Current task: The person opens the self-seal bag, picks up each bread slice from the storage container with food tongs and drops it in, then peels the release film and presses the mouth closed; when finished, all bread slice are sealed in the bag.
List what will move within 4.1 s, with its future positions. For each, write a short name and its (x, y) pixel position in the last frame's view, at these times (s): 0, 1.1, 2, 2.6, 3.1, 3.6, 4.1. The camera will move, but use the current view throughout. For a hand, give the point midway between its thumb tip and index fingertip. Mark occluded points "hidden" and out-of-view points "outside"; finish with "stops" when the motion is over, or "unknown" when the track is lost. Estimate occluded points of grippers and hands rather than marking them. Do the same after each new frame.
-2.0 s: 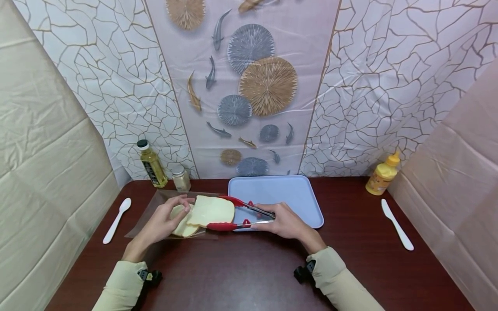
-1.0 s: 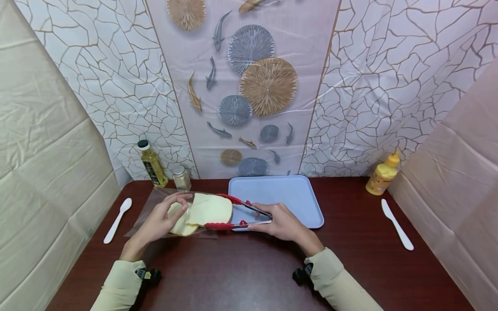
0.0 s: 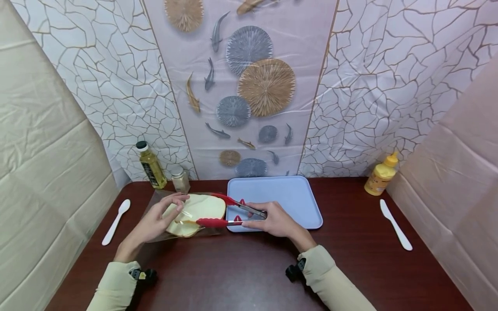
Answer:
red-tipped food tongs: (233, 213) (220, 218) (212, 218) (213, 223) (210, 219) (203, 218) (200, 220)
white bread slice: (203, 208) (192, 216) (185, 214) (187, 217) (184, 214) (179, 214) (177, 212)
right hand: (248, 213) (236, 217) (227, 217) (225, 223) (224, 221) (217, 222) (214, 226)

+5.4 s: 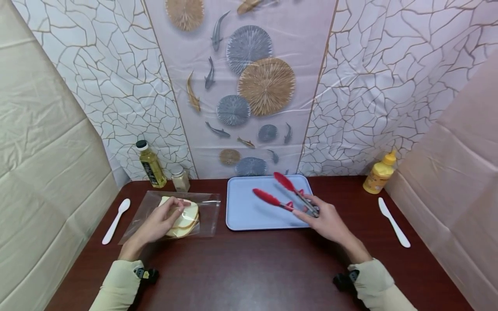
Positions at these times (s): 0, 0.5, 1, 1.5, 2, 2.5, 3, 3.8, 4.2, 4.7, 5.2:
red-tipped food tongs: (293, 199) (344, 197) (350, 202) (350, 204) stops
left hand: (190, 208) (189, 209) (190, 209) (192, 214) (207, 196) (216, 193) (220, 199) stops
right hand: (302, 203) (353, 203) (359, 207) (360, 201) (312, 185) (239, 201) (220, 204) (225, 202) (222, 201) (224, 203) (224, 205)

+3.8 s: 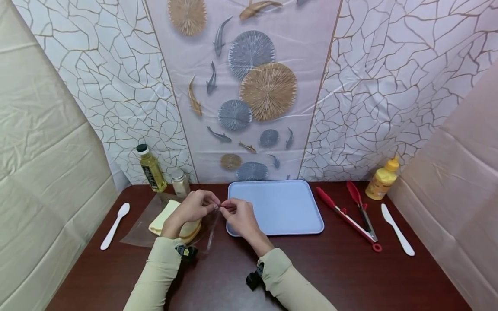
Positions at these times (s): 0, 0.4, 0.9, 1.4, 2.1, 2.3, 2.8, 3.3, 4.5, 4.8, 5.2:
white bread slice: (176, 230) (177, 231) (176, 231) (176, 231) (174, 231) (174, 230) (175, 231) (176, 231) (177, 233) (177, 232) (185, 225)
thin clear release film strip: (213, 230) (210, 232) (209, 231) (212, 229) (215, 224) (216, 224) (218, 221) (227, 232) (265, 245) (261, 245) (266, 246)
left hand: (223, 205) (223, 205) (225, 206) (223, 206) (219, 203) (218, 203) (218, 206) (218, 206) (216, 201) (212, 191) (205, 177)
right hand: (226, 206) (222, 206) (225, 208) (225, 210) (228, 211) (230, 211) (242, 219) (260, 228) (306, 241) (286, 240) (218, 246)

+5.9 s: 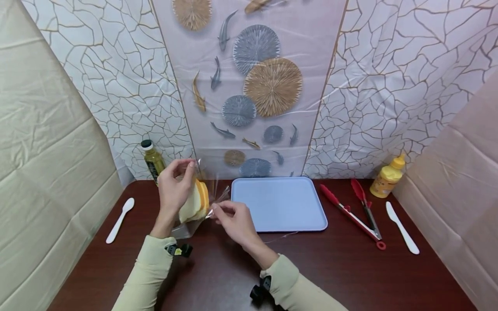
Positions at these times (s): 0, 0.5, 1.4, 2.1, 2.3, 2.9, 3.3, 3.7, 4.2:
clear self-seal plastic bag: (193, 200) (241, 184) (273, 194) (277, 190) (283, 193) (277, 193) (273, 193) (273, 193) (273, 197)
white bread slice: (191, 201) (234, 192) (269, 206) (277, 206) (286, 207) (277, 207) (269, 207) (269, 207) (264, 210)
white bread slice: (198, 202) (239, 182) (271, 191) (275, 189) (283, 190) (275, 190) (267, 190) (268, 190) (264, 193)
left hand: (201, 161) (227, 146) (254, 157) (243, 152) (247, 155) (245, 161) (240, 158) (240, 157) (236, 161)
right hand: (217, 207) (269, 176) (305, 163) (325, 155) (331, 153) (325, 159) (322, 160) (324, 161) (327, 166)

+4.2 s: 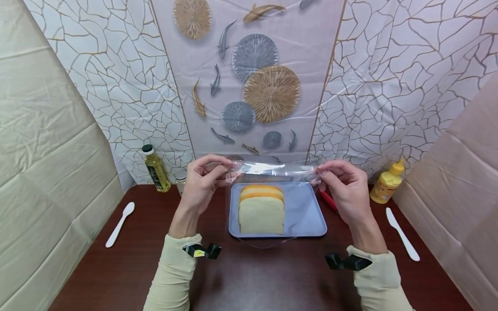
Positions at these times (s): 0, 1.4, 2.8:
clear self-seal plastic bag: (271, 201) (267, 203) (184, 229)
white bread slice: (261, 214) (259, 215) (182, 232)
white bread slice: (261, 197) (259, 198) (181, 245)
left hand: (234, 165) (236, 170) (175, 195)
right hand: (324, 171) (316, 179) (217, 196)

